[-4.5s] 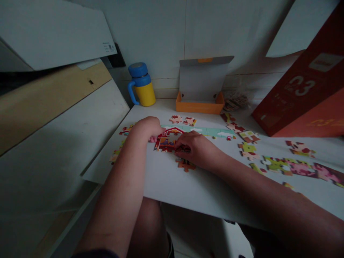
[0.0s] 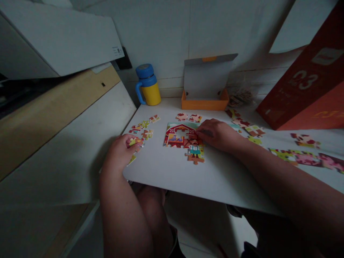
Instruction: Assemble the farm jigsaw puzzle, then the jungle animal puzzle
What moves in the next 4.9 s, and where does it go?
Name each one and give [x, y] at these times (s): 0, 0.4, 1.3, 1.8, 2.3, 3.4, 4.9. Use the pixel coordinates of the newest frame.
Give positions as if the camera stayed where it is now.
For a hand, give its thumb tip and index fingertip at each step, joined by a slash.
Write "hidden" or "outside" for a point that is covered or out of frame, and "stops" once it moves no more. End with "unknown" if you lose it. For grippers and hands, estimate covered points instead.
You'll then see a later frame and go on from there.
brown and green path puzzle piece: [133, 142] [162, 137] [182, 154] stops
green puzzle piece with chicken: [131, 158] [131, 158] [131, 158] [130, 158] [129, 157] [141, 150] [168, 151]
left hand: [140, 143]/[136, 141] [158, 137]/[157, 139] [176, 149]/[176, 149] [154, 149]/[151, 146] [129, 163]/[125, 160] [140, 153]/[138, 154] [165, 146]/[165, 145]

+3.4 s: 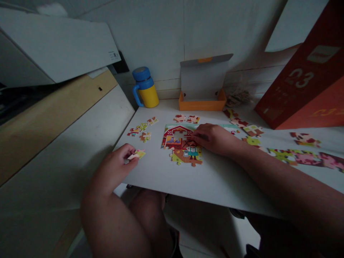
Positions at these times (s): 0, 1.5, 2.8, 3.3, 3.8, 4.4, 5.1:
green puzzle piece with chicken: [137, 154] [166, 154] [168, 153] stops
red barn loft puzzle piece: [133, 133] [133, 133] [133, 133] [133, 133] [133, 133] [132, 133] [129, 150]
left hand: [138, 156]/[135, 157] [162, 149]/[163, 148] [173, 155]/[174, 151] [171, 153]/[172, 158] [174, 158]/[176, 156] [134, 138]/[136, 134] [127, 148]/[127, 150]

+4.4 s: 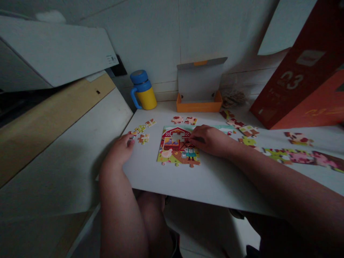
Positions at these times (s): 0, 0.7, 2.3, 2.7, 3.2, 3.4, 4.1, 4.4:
red barn loft puzzle piece: [131, 135] [128, 152] [131, 152] [176, 141] [177, 135] stops
left hand: [133, 140]/[135, 136] [125, 151]/[125, 152] [136, 146]/[129, 150] [174, 142]/[169, 140] [172, 142]/[170, 137] [165, 141]/[168, 139] [170, 145]/[173, 134] [171, 145]/[174, 137]
right hand: [190, 141]/[189, 143] [190, 142]/[188, 143] [190, 142]/[188, 143] [188, 140]/[183, 135] [185, 140]/[184, 138] [185, 138]/[185, 138] [184, 137]/[181, 134] [184, 138]/[179, 132]

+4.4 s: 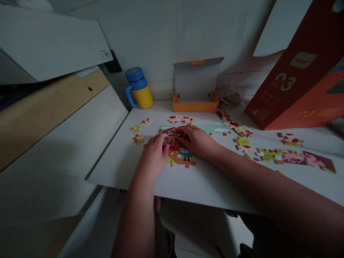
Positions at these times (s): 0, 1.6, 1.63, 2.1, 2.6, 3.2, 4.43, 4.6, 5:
left hand: [167, 146]/[170, 137] [170, 146]/[172, 141] [170, 146]/[172, 141] [170, 146]/[173, 143] [170, 147]/[173, 146] [141, 144]/[142, 142] [138, 143]/[133, 141] [141, 144]/[134, 143] [141, 145]/[133, 144]
right hand: [180, 139]/[175, 132] [180, 140]/[175, 137] [180, 140]/[175, 138] [179, 141]/[173, 140] [179, 144]/[171, 141] [182, 144]/[177, 144] [182, 144]/[177, 144] [182, 144]/[177, 145] [185, 132]/[184, 132]

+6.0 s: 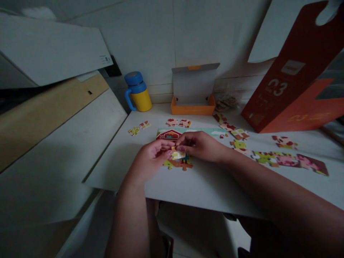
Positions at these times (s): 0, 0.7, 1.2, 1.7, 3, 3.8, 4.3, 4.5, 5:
brown puzzle piece with white fence: [178, 153] [201, 162] [203, 165] [187, 174] [201, 174] [199, 178] [191, 180] [198, 183] [198, 182]
left hand: [173, 152]/[174, 145] [176, 157]/[178, 155] [176, 157]/[178, 155] [175, 157]/[176, 155] [177, 157]/[178, 155] [175, 156]/[177, 155] stops
right hand: [177, 150]/[176, 147] [195, 161]/[199, 157] [197, 165]/[200, 159] [189, 178]/[188, 169] [201, 175]/[201, 167] [199, 180]/[199, 171] [191, 179]/[192, 174] [198, 183]/[199, 176] [211, 196]/[204, 175]

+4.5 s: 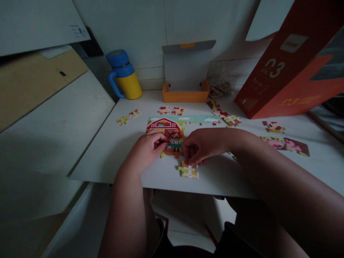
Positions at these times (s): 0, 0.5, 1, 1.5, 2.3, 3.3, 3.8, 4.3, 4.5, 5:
light green puzzle piece: [123, 120] [123, 120] [123, 120] [123, 120] [123, 120] [123, 120] [122, 123] [117, 136] stops
left hand: [165, 144]/[169, 143] [166, 144]/[169, 143] [166, 143]/[169, 143] [166, 143]/[169, 143] [167, 143]/[169, 143] [138, 132]/[141, 128] [125, 130]/[126, 126] [121, 136]/[112, 137] stops
right hand: [189, 169]/[190, 163] [201, 182]/[196, 162] [199, 180]/[192, 163] [204, 174]/[197, 161] [203, 172]/[196, 159] [188, 128]/[192, 128] [185, 129]/[188, 131] [185, 131]/[188, 132] stops

